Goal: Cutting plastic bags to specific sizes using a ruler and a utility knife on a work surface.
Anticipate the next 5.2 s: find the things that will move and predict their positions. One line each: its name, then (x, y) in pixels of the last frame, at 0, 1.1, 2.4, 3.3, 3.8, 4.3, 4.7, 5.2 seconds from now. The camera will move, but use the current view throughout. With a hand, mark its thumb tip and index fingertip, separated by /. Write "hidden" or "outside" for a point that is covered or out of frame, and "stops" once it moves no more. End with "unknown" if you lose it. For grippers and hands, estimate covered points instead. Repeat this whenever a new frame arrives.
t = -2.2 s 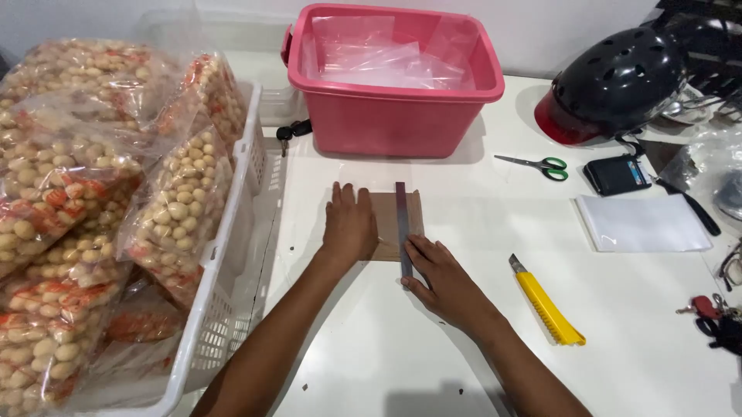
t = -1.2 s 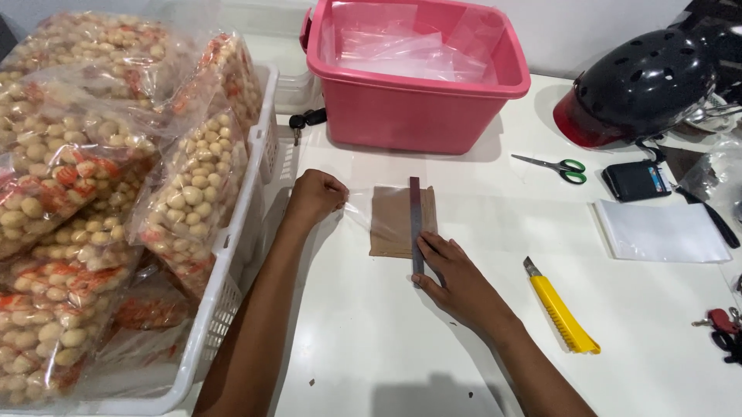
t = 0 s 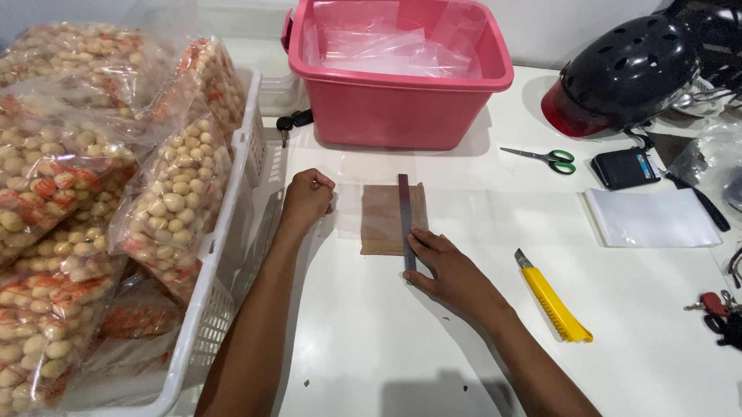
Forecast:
yellow utility knife: (552, 299) (552, 299) (533, 274) (436, 215) (435, 231) (448, 239) (435, 216) (452, 297)
left hand: (329, 189)/(332, 188) (373, 204)/(384, 187) (425, 245)/(413, 196) (425, 265)/(414, 200) stops
right hand: (407, 275)/(409, 237) (406, 276)/(408, 238) (528, 279)/(533, 282) (431, 206)/(433, 196) (437, 225)/(439, 226) (446, 228)/(447, 216) (432, 207)/(434, 196) (454, 284)/(453, 304)

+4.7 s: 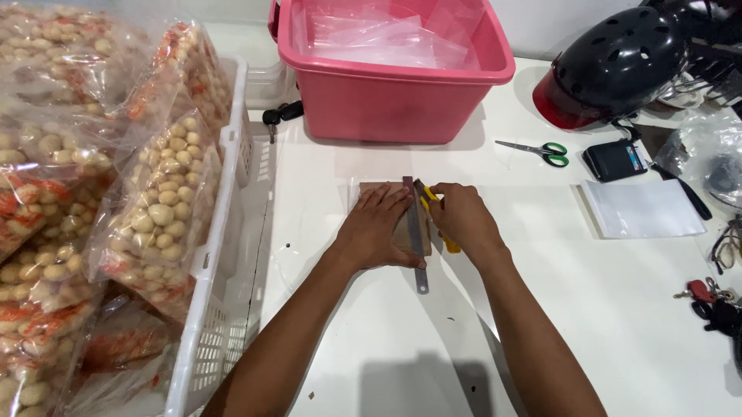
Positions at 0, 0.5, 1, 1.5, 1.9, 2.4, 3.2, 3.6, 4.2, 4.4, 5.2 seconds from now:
yellow utility knife: (437, 215) (460, 301) (465, 213) (467, 209) (468, 208) (454, 205) (432, 208) (446, 207) (467, 207) (470, 202) (486, 209)
clear plastic offcut: hidden hidden hidden hidden hidden hidden hidden hidden (477, 215) (484, 216) (507, 210)
left hand: (426, 266)/(409, 198) (424, 269)/(409, 195) (425, 267)/(411, 198) (426, 262)/(411, 199) (426, 262)/(408, 194) (429, 264)/(412, 196) (427, 264)/(409, 197) (427, 265)/(410, 198) (430, 265)/(409, 198) (428, 266)/(409, 200) (426, 256)/(404, 177)
right hand: (434, 206)/(434, 194) (462, 287)/(461, 307) (425, 228)/(439, 202) (429, 230)/(442, 202) (430, 229)/(442, 202) (455, 214)/(452, 169) (428, 208)/(423, 191) (434, 228)/(428, 220) (436, 220)/(442, 201) (439, 223)/(442, 199) (478, 222)/(471, 193)

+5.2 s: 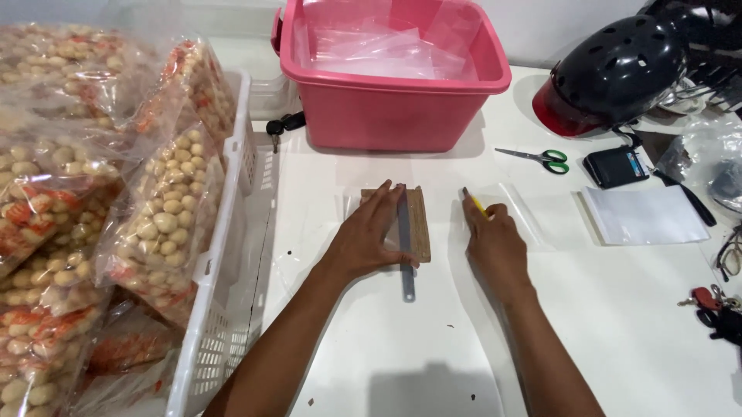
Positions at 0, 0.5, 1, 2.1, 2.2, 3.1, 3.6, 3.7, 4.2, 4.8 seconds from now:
yellow utility knife: (483, 215) (479, 222) (482, 232) stops
clear plastic bag: (374, 220) (379, 223) (380, 214) (396, 232) (396, 231) (396, 227) (405, 226) (402, 226) stops
left hand: (424, 263)/(402, 185) (345, 213)/(324, 167) (349, 193)/(349, 186) (355, 225)/(357, 238) (355, 224)/(357, 238) (348, 215)/(349, 235) (394, 257)/(365, 208) (401, 257)/(366, 203) (361, 215)/(362, 210) (371, 223)/(365, 215)
right hand: (476, 229)/(469, 200) (468, 230)/(458, 211) (430, 228)/(432, 195) (434, 228)/(432, 224) (434, 228)/(431, 224) (435, 228)/(433, 223) (429, 232)/(429, 225) (424, 235)/(425, 227) (431, 228)/(437, 221) (434, 223)/(434, 225)

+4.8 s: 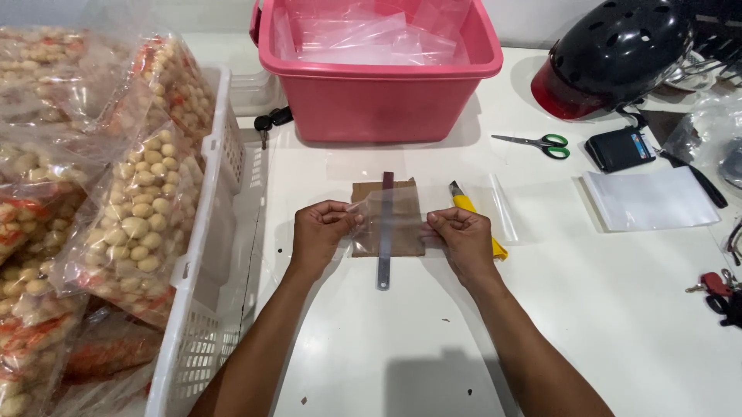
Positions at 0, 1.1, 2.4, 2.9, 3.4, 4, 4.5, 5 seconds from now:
left hand: (363, 217)/(356, 208) (340, 205)/(325, 204) (362, 217)/(341, 221) (375, 225)/(379, 213) (381, 257)/(375, 202) (381, 251)/(379, 221) (376, 259)/(371, 194) (375, 232)/(374, 204)
right hand: (427, 214)/(427, 216) (426, 223)/(419, 229) (432, 217)/(426, 217) (415, 234)/(413, 210) (410, 249)/(411, 208) (410, 244)/(406, 221) (409, 262)/(413, 196) (409, 252)/(418, 198)

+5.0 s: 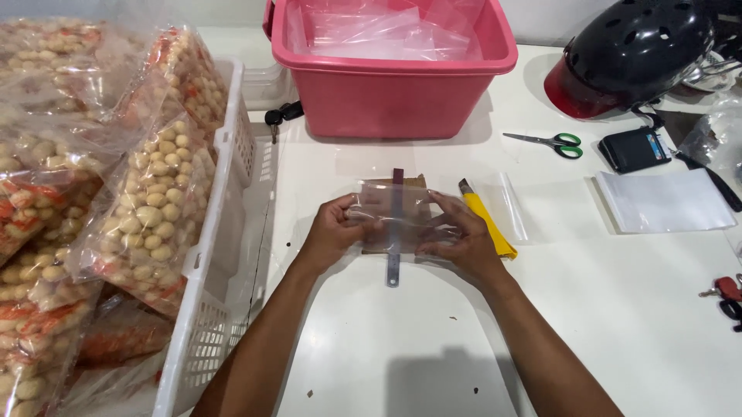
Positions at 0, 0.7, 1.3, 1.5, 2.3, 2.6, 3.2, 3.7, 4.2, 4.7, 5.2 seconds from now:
clear plastic bag: (401, 217) (399, 215) (400, 208) (362, 174) (394, 179) (413, 203) (409, 208) (400, 225) (408, 237) (399, 224) (366, 210)
left hand: (384, 229)/(383, 201) (376, 214)/(371, 195) (365, 207)/(346, 171) (338, 188)/(304, 164) (373, 197)/(337, 166) (384, 206)/(356, 165) (376, 193)/(377, 189) (387, 206)/(393, 204) (404, 220)/(398, 200) (409, 217)/(406, 194) (388, 212)/(395, 206)
right hand: (417, 249)/(427, 195) (429, 222)/(435, 205) (436, 211)/(470, 171) (449, 198)/(473, 177) (465, 193)/(460, 174) (451, 196)/(458, 177) (430, 221)/(463, 153) (433, 215)/(436, 212) (435, 238)/(427, 227) (413, 226)/(411, 218) (419, 221)/(420, 198)

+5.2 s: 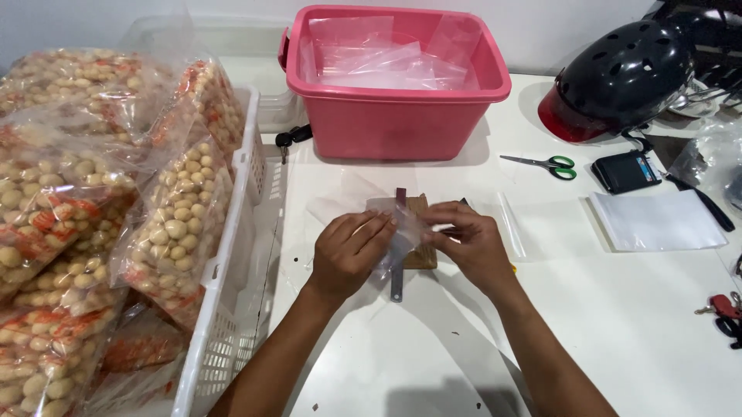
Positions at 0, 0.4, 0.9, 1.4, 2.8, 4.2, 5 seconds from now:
clear plastic bag: (371, 226) (374, 246) (368, 245) (367, 246) (367, 246) (362, 238) outside
left hand: (391, 229)/(397, 223) (408, 288)/(380, 265) (399, 263)/(407, 235) (404, 273)/(408, 239) (401, 252)/(393, 221) (399, 246)/(381, 200) (408, 258)/(395, 222)
right hand: (420, 237)/(421, 216) (423, 243)/(416, 234) (424, 246)/(415, 242) (434, 235)/(432, 233) (419, 283)/(423, 290) (390, 222)/(385, 227) outside

